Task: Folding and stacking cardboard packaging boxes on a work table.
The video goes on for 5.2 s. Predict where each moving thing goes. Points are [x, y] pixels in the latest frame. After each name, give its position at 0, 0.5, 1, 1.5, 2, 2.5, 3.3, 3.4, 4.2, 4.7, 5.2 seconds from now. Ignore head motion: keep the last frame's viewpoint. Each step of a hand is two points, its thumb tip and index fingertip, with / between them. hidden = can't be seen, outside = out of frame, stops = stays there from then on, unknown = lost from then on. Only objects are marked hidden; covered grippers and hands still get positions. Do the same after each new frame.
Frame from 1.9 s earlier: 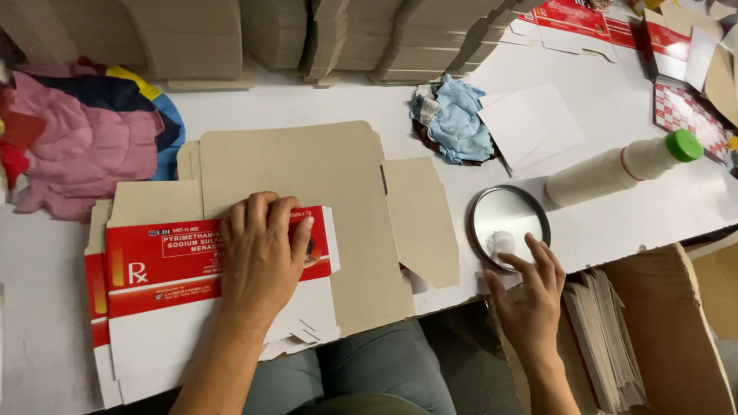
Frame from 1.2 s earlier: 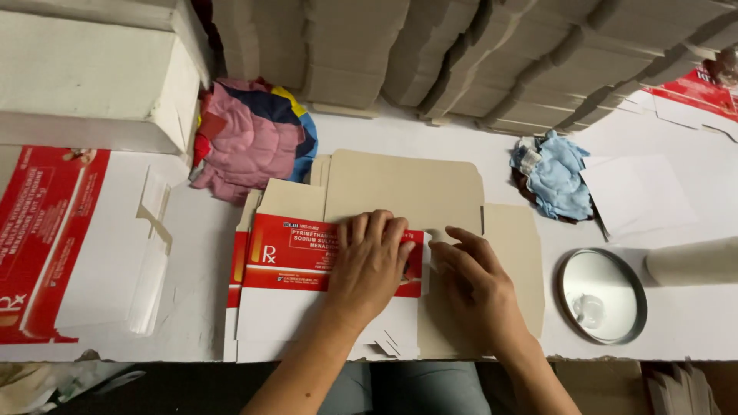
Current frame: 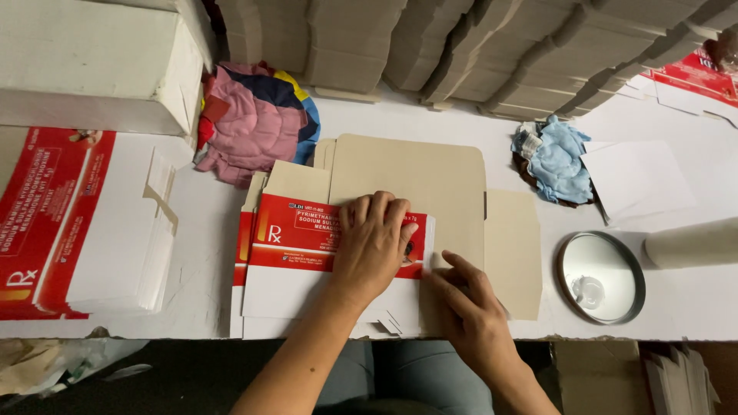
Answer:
pink multicolored cloth pad: [256, 123] [256, 123] [256, 123] [256, 123] [256, 123] [256, 123] [256, 123] [256, 123] [256, 123] [260, 94] [367, 244]
left hand: [416, 225]/[405, 208] [415, 227]/[405, 211] [415, 225]/[405, 210] [414, 225]/[403, 209] [407, 227]/[400, 214] [413, 227]/[403, 211] [424, 231]/[398, 207] [423, 230]/[398, 207] [415, 241]/[401, 213] [268, 113]/[271, 94] [408, 261]/[409, 243]
right hand: [444, 298]/[430, 275] [450, 290]/[438, 267] [446, 247]/[428, 218] [456, 303]/[443, 281] [451, 270]/[481, 202] [434, 254]/[438, 209] [405, 286]/[449, 203] [405, 285]/[450, 202] [420, 269]/[445, 211] [437, 258]/[447, 211] [436, 261]/[454, 208]

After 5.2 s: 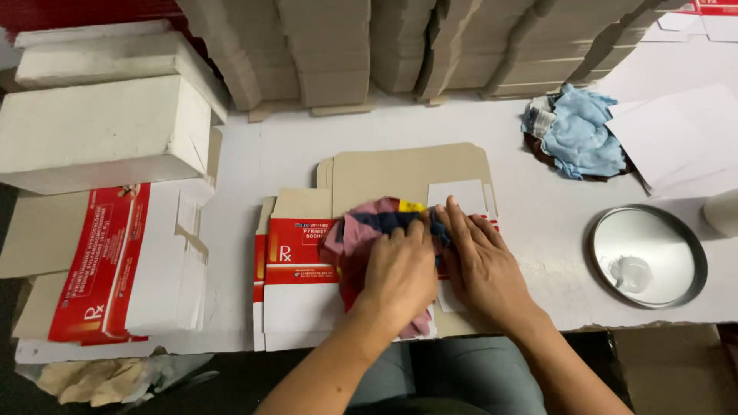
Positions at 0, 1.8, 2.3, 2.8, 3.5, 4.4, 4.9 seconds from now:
pink multicolored cloth pad: [381, 248] [256, 160] stops
left hand: [422, 260]/[420, 242] [430, 279]/[419, 226] [354, 231]/[352, 208] [319, 224]/[312, 197] [352, 256]/[335, 210] [407, 221]/[398, 212] [412, 221]/[399, 206]

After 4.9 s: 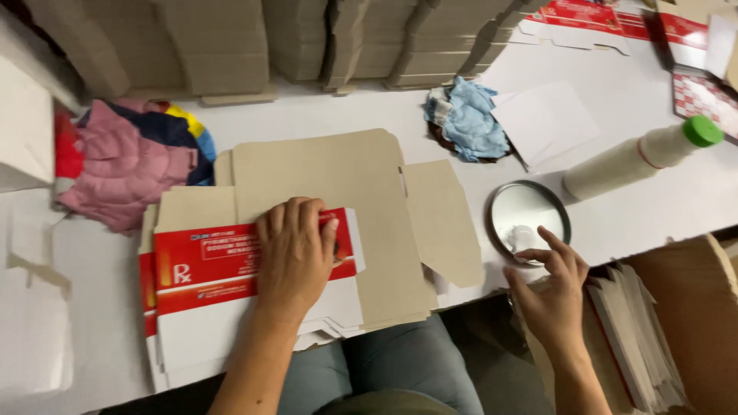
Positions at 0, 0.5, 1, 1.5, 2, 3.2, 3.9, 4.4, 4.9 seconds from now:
left hand: [338, 220]/[323, 206] [347, 226]/[336, 210] [345, 226]/[335, 212] [346, 225]/[335, 210] [342, 223]/[334, 211] [338, 226]/[334, 213] [340, 226]/[337, 214] [339, 226]/[336, 214] [287, 206]/[289, 186]
right hand: [503, 275]/[515, 260] [386, 251]/[359, 219] [383, 256]/[352, 224] [404, 306]/[364, 269] [448, 275]/[436, 232] [376, 249]/[373, 201] [348, 299]/[373, 199] [348, 303]/[371, 199] [371, 258]/[373, 206]

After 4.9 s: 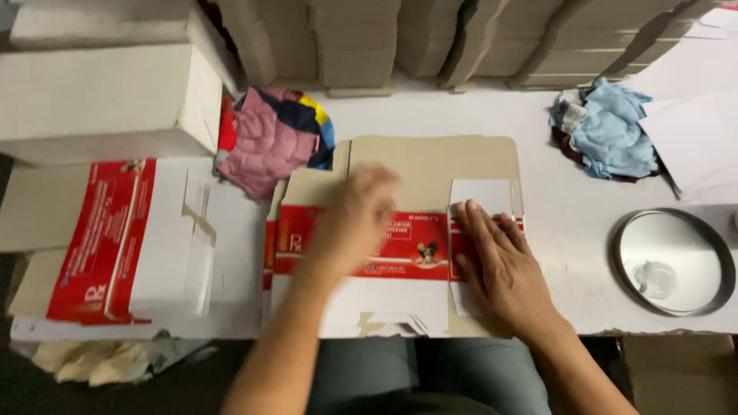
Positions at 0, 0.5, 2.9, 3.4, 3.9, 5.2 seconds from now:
pink multicolored cloth pad: [274, 141] [296, 102] [264, 158] stops
left hand: [386, 192]/[389, 172] [333, 131]/[347, 106] [441, 271]/[431, 219] [321, 206]/[317, 171] [346, 227]/[337, 196] [431, 219]/[419, 200]

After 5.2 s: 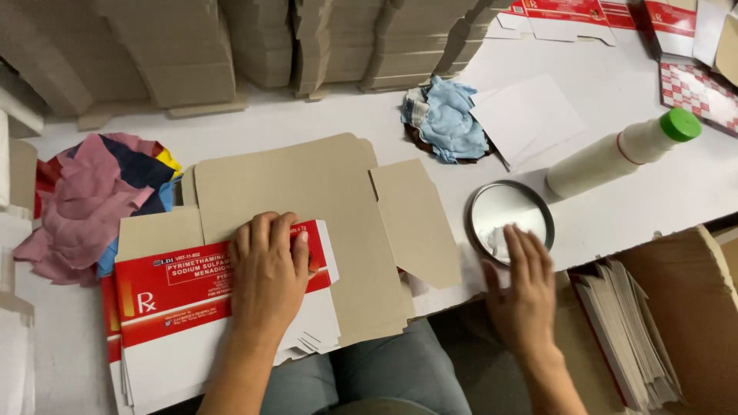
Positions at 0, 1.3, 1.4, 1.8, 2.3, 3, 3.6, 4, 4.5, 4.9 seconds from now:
right hand: [481, 267]/[507, 233] [341, 254]/[315, 226] [341, 252]/[315, 224] [348, 275]/[325, 253] [362, 305]/[341, 286] [356, 258]/[325, 230] [358, 269]/[330, 243] [451, 254]/[462, 203] [351, 260]/[336, 214] [340, 262]/[334, 212]

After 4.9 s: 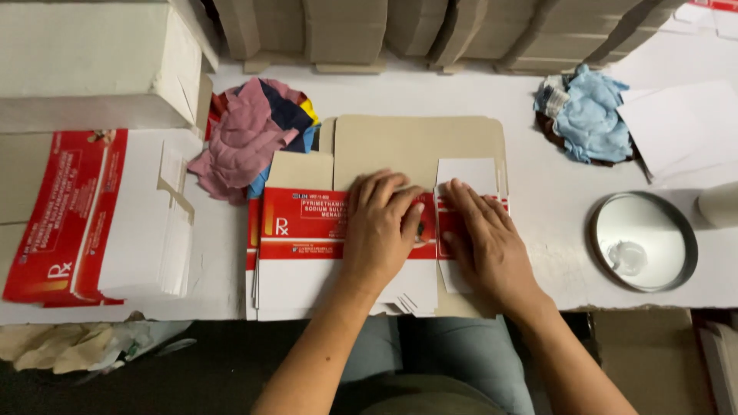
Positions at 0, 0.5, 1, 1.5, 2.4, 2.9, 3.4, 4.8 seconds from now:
pink multicolored cloth pad: [253, 136] [253, 136] [242, 133] [310, 148] [372, 329] [262, 142] stops
left hand: [420, 205]/[420, 189] [424, 205]/[420, 186] [310, 129]/[299, 98] [356, 160]/[372, 125] [418, 332]/[421, 308] [426, 236]/[428, 193] [448, 282]/[438, 210] [237, 172]/[231, 136]
right hand: [447, 234]/[454, 183] [418, 274]/[455, 180] [450, 236]/[453, 187] [446, 239]/[455, 186] [454, 236]/[453, 188] [458, 237]/[461, 187] [513, 100]/outside [429, 256]/[451, 193]

